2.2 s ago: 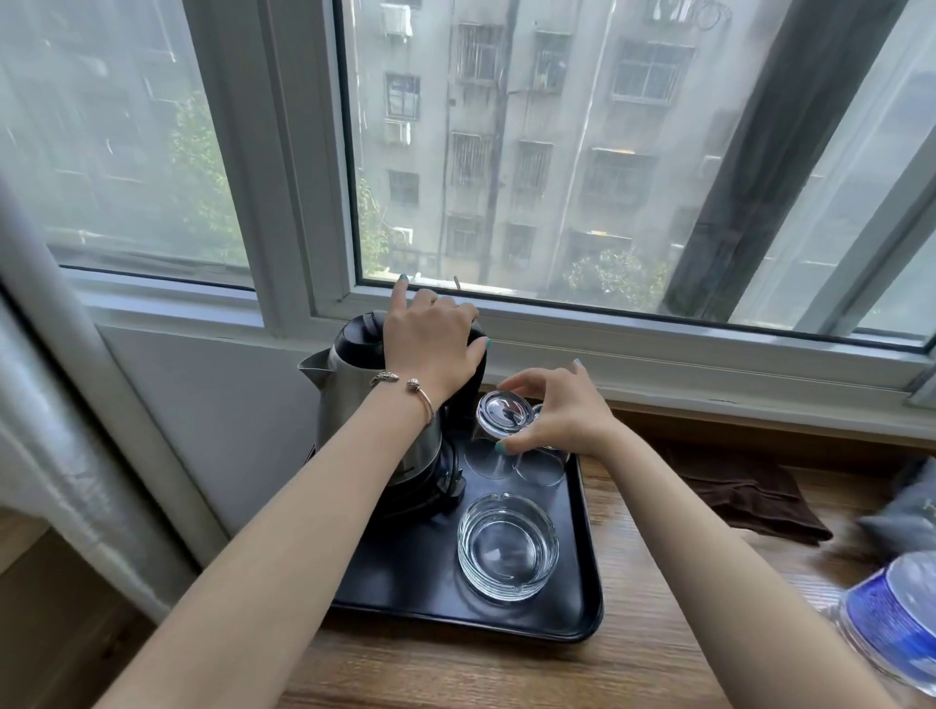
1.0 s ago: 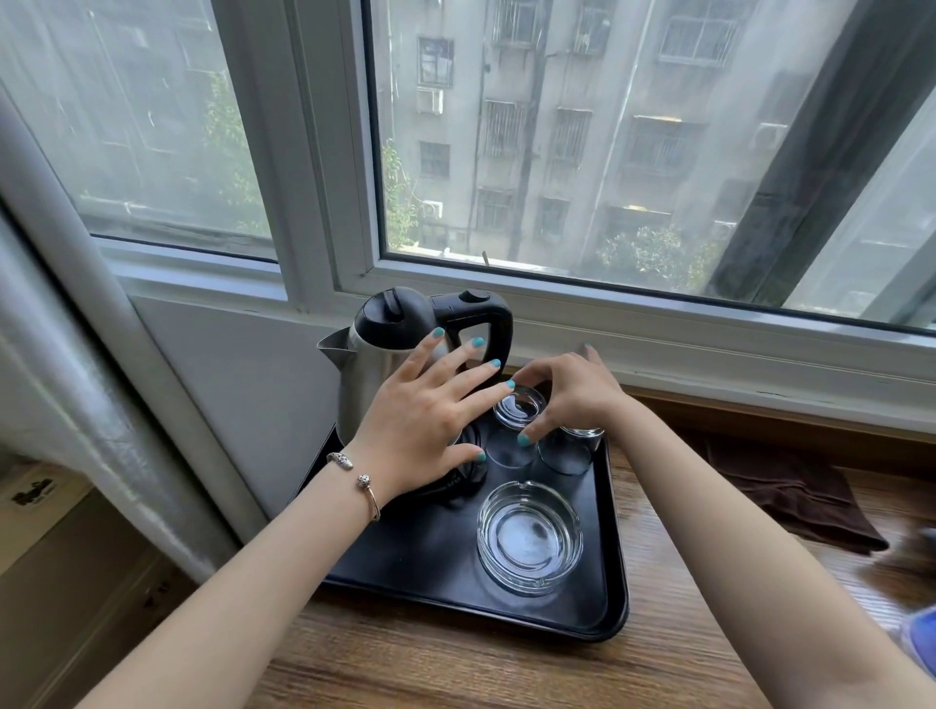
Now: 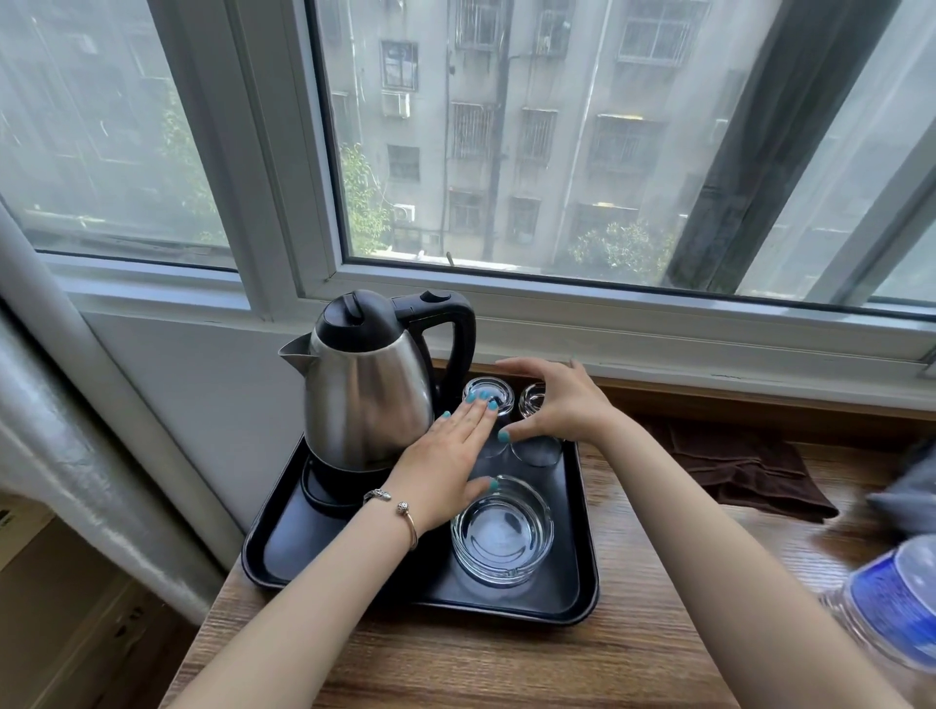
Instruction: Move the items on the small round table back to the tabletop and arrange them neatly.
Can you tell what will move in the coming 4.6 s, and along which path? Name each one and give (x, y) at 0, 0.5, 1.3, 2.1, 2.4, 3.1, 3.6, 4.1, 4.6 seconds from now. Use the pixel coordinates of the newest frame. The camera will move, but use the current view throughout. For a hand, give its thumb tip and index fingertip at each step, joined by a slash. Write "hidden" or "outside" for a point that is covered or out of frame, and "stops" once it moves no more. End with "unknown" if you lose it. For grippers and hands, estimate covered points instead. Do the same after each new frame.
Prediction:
round glass ashtray: (503, 531) (503, 531) (501, 531) (569, 627) outside outside outside stops
left hand: (499, 470)/(495, 395) (504, 477)/(501, 410) (479, 512)/(481, 468) (526, 577)/(551, 536) (572, 668)/(595, 618) outside/(582, 645) outside/(662, 665) outside/(933, 672) outside
right hand: (497, 433)/(493, 363) (526, 461)/(542, 383) (474, 581)/(537, 445) outside/(626, 522) outside/(663, 596) outside/(679, 652) outside/(731, 663) outside/(902, 636) outside

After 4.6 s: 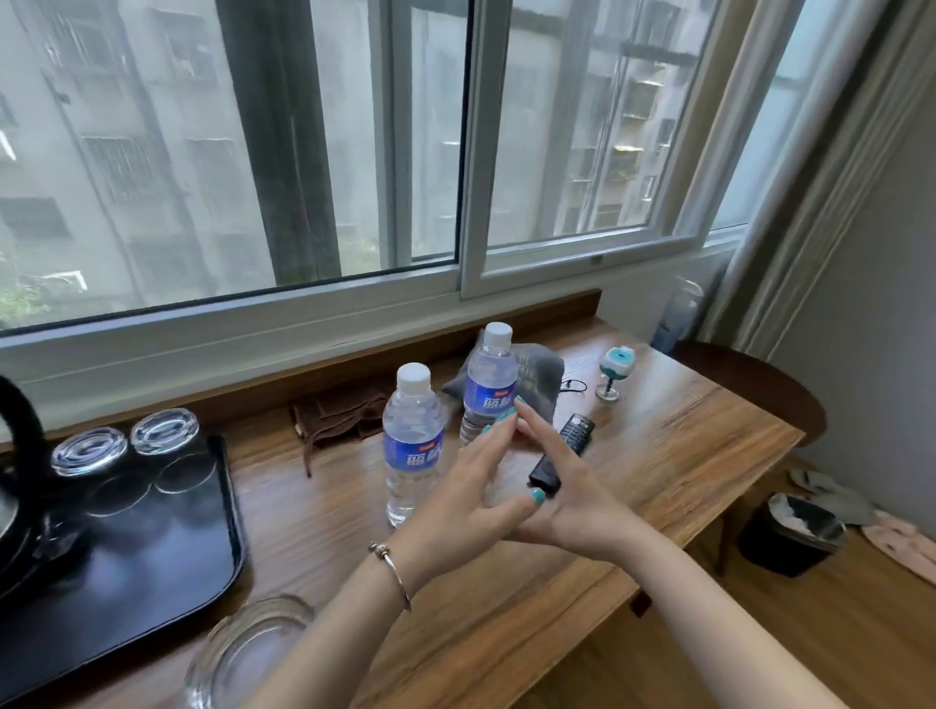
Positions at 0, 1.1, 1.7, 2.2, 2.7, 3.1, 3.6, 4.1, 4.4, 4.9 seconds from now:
gray hair dryer bag: (526, 377) (526, 377) (531, 370) (527, 370) (542, 331) (578, 268) (582, 207) (442, 331) (163, 527) outside
left hand: (540, 494)/(525, 410) (554, 362)/(515, 339) (534, 342)/(465, 331) (543, 355)/(480, 345) (570, 344)/(509, 300) (604, 290)/(553, 230) (616, 246)/(548, 152) (518, 344)/(299, 261) (251, 541)/outside outside
right hand: (488, 527)/(514, 403) (575, 420)/(592, 347) (536, 406)/(560, 341) (536, 407)/(548, 336) (547, 385)/(557, 307) (580, 331)/(592, 236) (588, 296)/(578, 140) (472, 450)/(437, 198) (259, 621)/(237, 315) outside/(118, 419)

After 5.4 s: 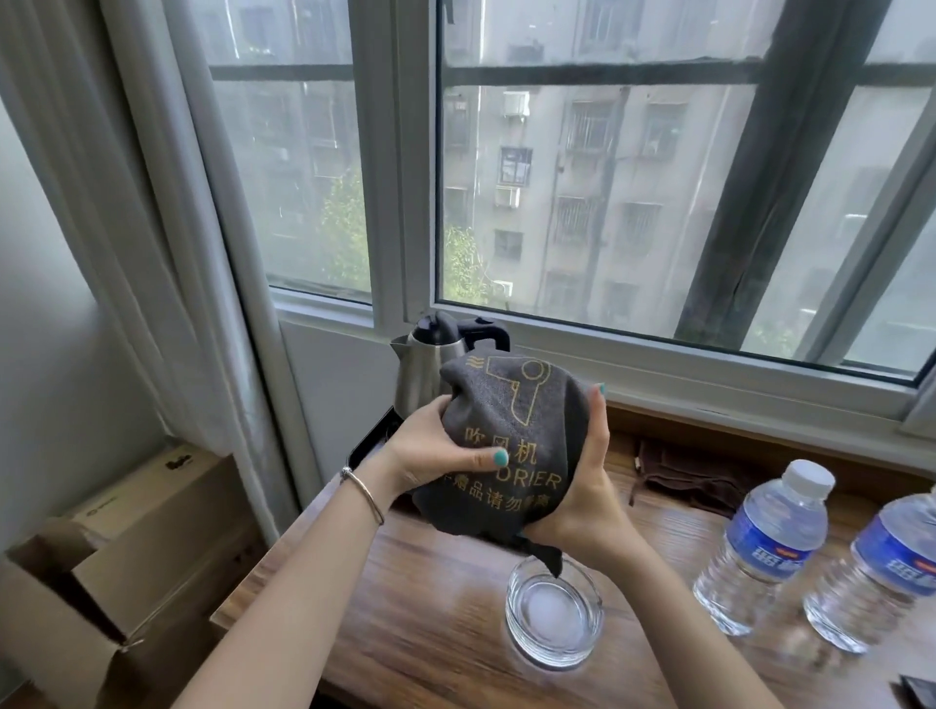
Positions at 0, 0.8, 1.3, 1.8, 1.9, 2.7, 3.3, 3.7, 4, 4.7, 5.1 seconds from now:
gray hair dryer bag: (509, 450) (534, 418) (528, 423) (526, 431) (527, 431) (527, 423) (540, 412) stops
water bottle with blue label: (763, 548) (763, 548) (763, 548) (763, 548) (763, 548) (763, 548) (763, 548) (763, 548) (766, 545) (613, 414) (507, 425)
left hand: (509, 460)/(483, 410) (525, 435)/(511, 399) (516, 438)/(502, 404) (506, 484)/(479, 391) (504, 487)/(477, 395) (521, 478)/(486, 397) (583, 520)/(573, 414) (723, 579)/(741, 490) (776, 575)/(770, 473) (612, 435)/(608, 345) (505, 441)/(501, 374)
right hand: (505, 525)/(599, 390) (524, 465)/(598, 391) (523, 476)/(591, 402) (518, 492)/(591, 415) (518, 491)/(594, 416) (522, 498)/(585, 428) (568, 513)/(639, 441) (750, 518)/(868, 478) (747, 527)/(826, 469) (593, 397)/(658, 332) (489, 412)/(525, 356)

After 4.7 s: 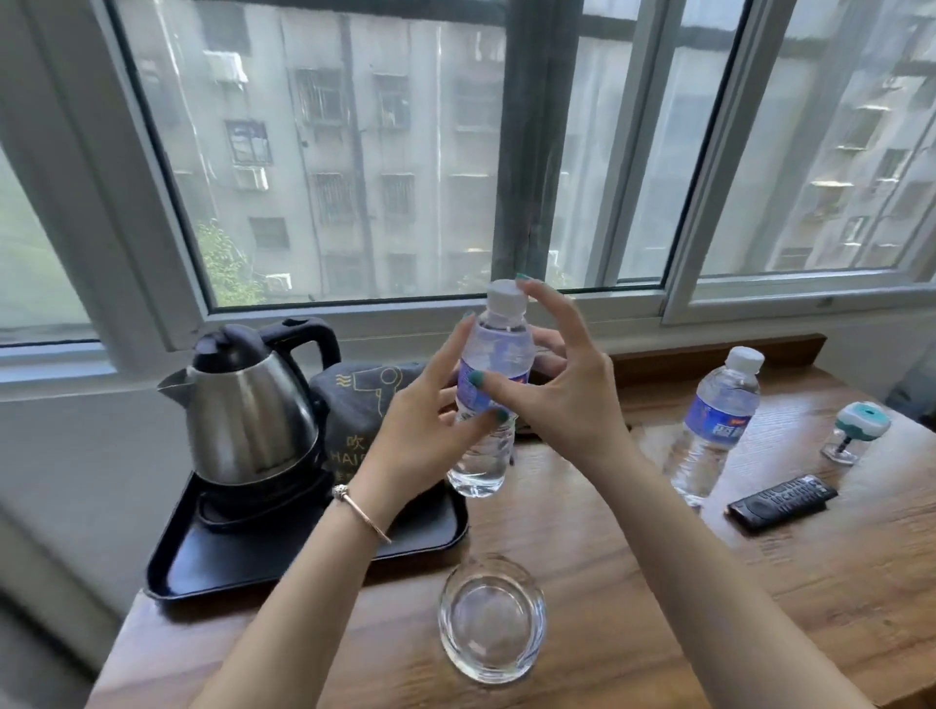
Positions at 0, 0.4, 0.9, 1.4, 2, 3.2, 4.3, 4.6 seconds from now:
water bottle with blue label: (491, 389) (368, 443) (355, 457) (358, 458) (355, 463) stops
water bottle with blue label: (714, 427) (714, 427) (714, 427) (714, 427) (714, 427) (714, 427) (664, 393) (567, 377)
left hand: (504, 414)/(471, 314) (376, 464)/(344, 384) (358, 476)/(323, 400) (360, 481)/(327, 405) (363, 491)/(315, 415) (651, 439)/(635, 341) (664, 404)/(653, 336) (585, 377)/(556, 303)
right hand: (475, 379)/(520, 286) (345, 438)/(371, 354) (328, 445)/(352, 364) (330, 454)/(355, 371) (326, 465)/(367, 373) (712, 386)/(766, 326) (651, 368)/(679, 317) (558, 344)/(581, 289)

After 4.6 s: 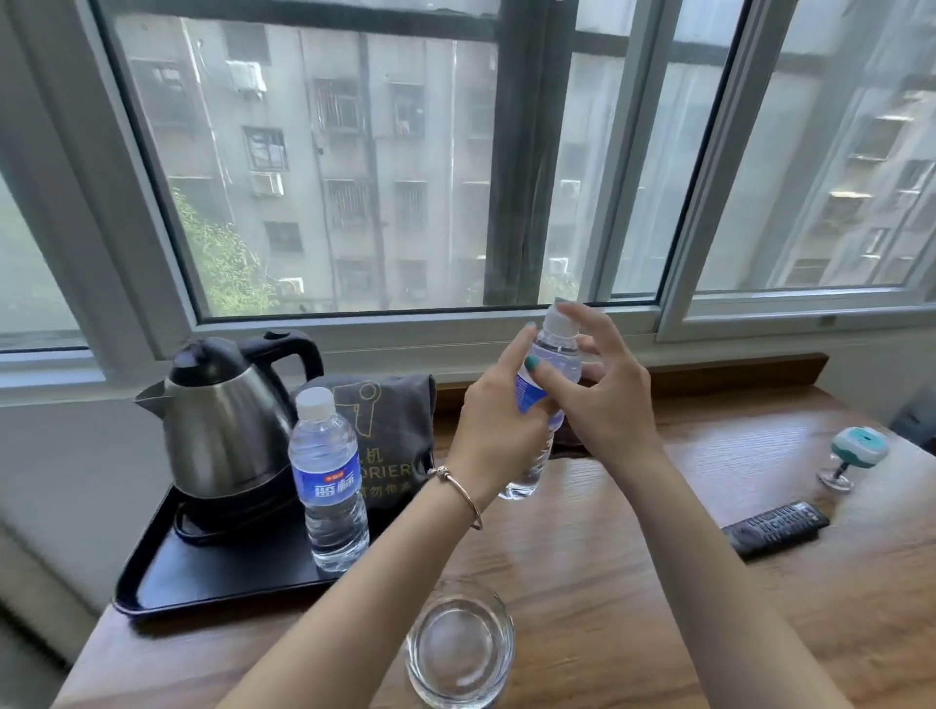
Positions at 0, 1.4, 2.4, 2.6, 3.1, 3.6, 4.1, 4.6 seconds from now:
water bottle with blue label: (329, 481) (329, 481) (343, 475) (348, 471) (348, 458) stops
water bottle with blue label: (538, 399) (392, 473) (396, 471) (400, 465) (397, 461) (401, 460) (402, 455) (403, 453)
left hand: (559, 399)/(532, 323) (325, 417)/(323, 357) (356, 428)/(352, 391) (359, 422)/(354, 386) (356, 410)/(353, 371) (346, 446)/(353, 376) (350, 442)/(349, 379) (341, 467)/(349, 378)
right hand: (531, 364)/(554, 310) (377, 429)/(384, 374) (390, 414)/(377, 385) (392, 409)/(378, 378) (393, 409)/(376, 376) (385, 457)/(380, 369) (387, 451)/(379, 366) (395, 458)/(377, 363)

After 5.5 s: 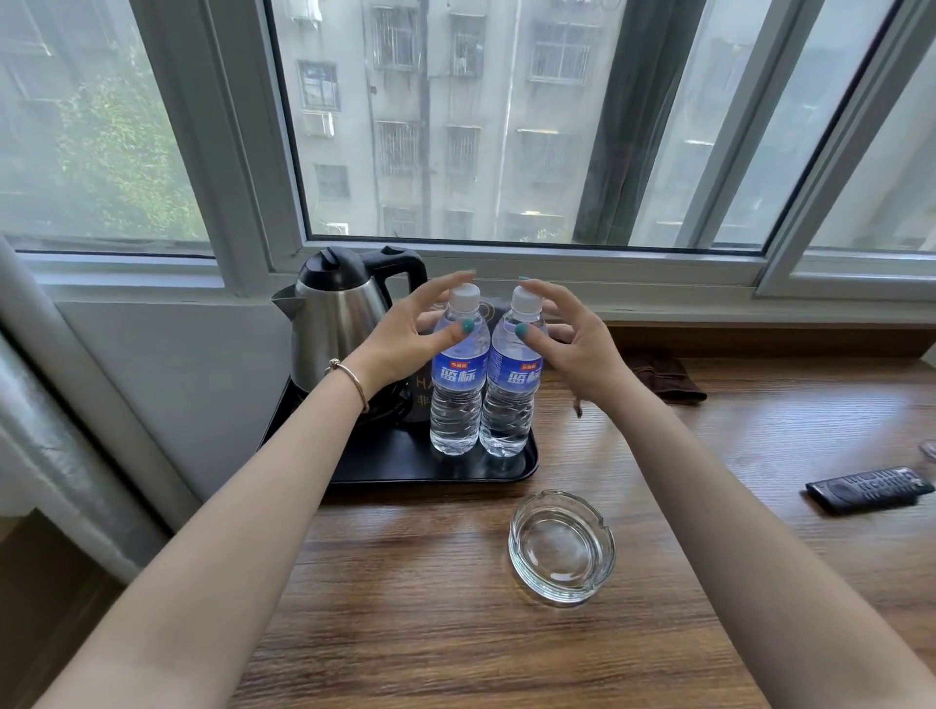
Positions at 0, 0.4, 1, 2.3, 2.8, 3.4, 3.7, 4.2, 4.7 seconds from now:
white and teal plug-in mosquito repellent: hidden hidden outside outside outside outside outside (894, 389) (774, 406)
left hand: (469, 328)/(470, 277) (473, 329)/(472, 285) (481, 345)/(473, 285) (707, 415)/(705, 337) outside/(933, 370) outside outside outside/(924, 367) (838, 435)/(799, 387)
right hand: (517, 330)/(522, 282) (514, 326)/(519, 285) (511, 340)/(518, 281) (717, 414)/(744, 353) outside outside outside (935, 434)/outside (787, 448)/(825, 380)

